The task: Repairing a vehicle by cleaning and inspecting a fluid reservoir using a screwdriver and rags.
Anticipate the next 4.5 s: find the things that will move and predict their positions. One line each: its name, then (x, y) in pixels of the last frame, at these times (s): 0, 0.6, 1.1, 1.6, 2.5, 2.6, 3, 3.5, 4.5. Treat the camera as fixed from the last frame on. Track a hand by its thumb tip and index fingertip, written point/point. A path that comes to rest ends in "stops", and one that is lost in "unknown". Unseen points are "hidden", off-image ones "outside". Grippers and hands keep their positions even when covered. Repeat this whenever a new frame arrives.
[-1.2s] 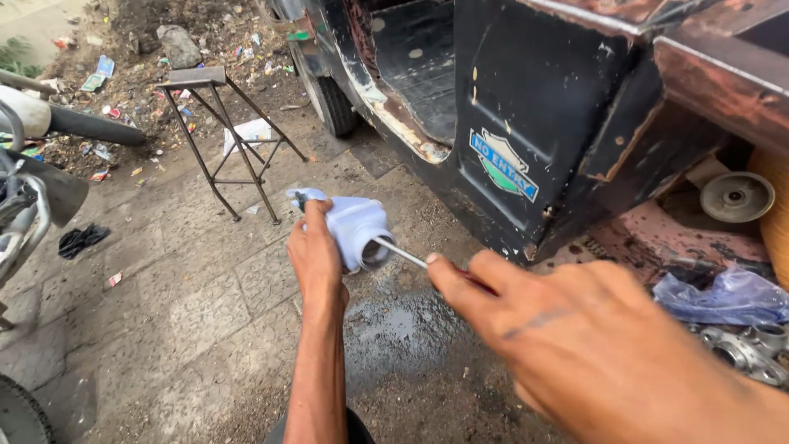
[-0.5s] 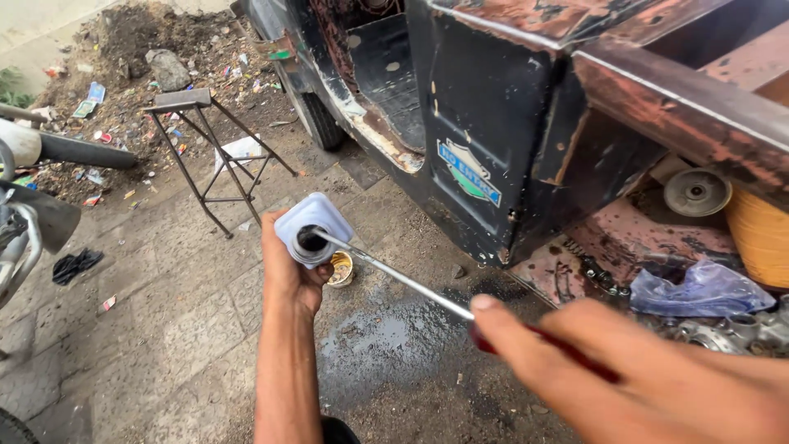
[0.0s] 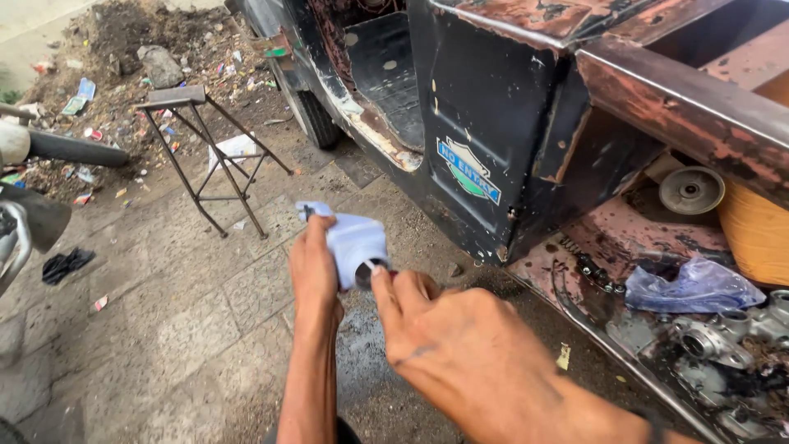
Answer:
white plastic fluid reservoir: (353, 245) (314, 237) (350, 241) (340, 254) (328, 259) (337, 263) (334, 272) (309, 249) (311, 256)
red-handled screwdriver: (375, 270) (474, 308) (368, 259) (389, 265) (393, 282) (373, 274) (359, 285) (354, 280) (342, 271)
left hand: (318, 220)/(333, 231) (282, 211)/(313, 220) (320, 210)/(337, 230) (313, 225)/(328, 252) (315, 219)/(332, 238) (324, 222)/(337, 241) (321, 229)/(332, 244) (291, 215)/(314, 225) (291, 222)/(307, 235)
right hand: (435, 336)/(396, 267) (578, 394)/(487, 309) (422, 314)/(394, 257) (488, 313)/(412, 255) (453, 359)/(417, 282) (435, 329)/(399, 276) (418, 337)/(374, 279) (381, 342)/(380, 292) (395, 345)/(371, 281)

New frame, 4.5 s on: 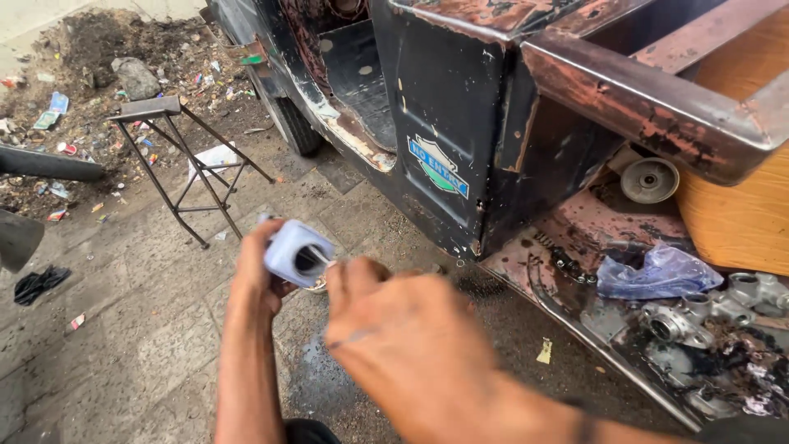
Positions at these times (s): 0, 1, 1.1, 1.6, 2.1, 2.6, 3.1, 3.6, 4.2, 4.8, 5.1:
white plastic fluid reservoir: (298, 253) (299, 250) (311, 252) (317, 258) (275, 252) (293, 249) (311, 254) stops
red-handled screwdriver: (328, 263) (360, 272) (338, 264) (345, 259) (477, 275) (452, 308) (372, 288) (363, 287) (401, 299) (393, 295) (379, 288)
left hand: (278, 219)/(295, 233) (283, 220)/(304, 234) (291, 219)/(305, 230) (292, 222)/(310, 240) (258, 223)/(283, 232) (269, 218)/(286, 229) (287, 223)/(298, 237) (291, 222)/(300, 237) (289, 219)/(298, 237) (294, 222)/(304, 237) (297, 219)/(308, 234)
right hand: (381, 335)/(357, 272) (426, 346)/(390, 272) (384, 325)/(375, 276) (422, 315)/(355, 258) (575, 317)/(486, 259) (550, 373)/(469, 305) (439, 355)/(389, 283) (436, 357)/(388, 282) (465, 349)/(417, 280) (462, 359)/(409, 287) (448, 349)/(400, 276)

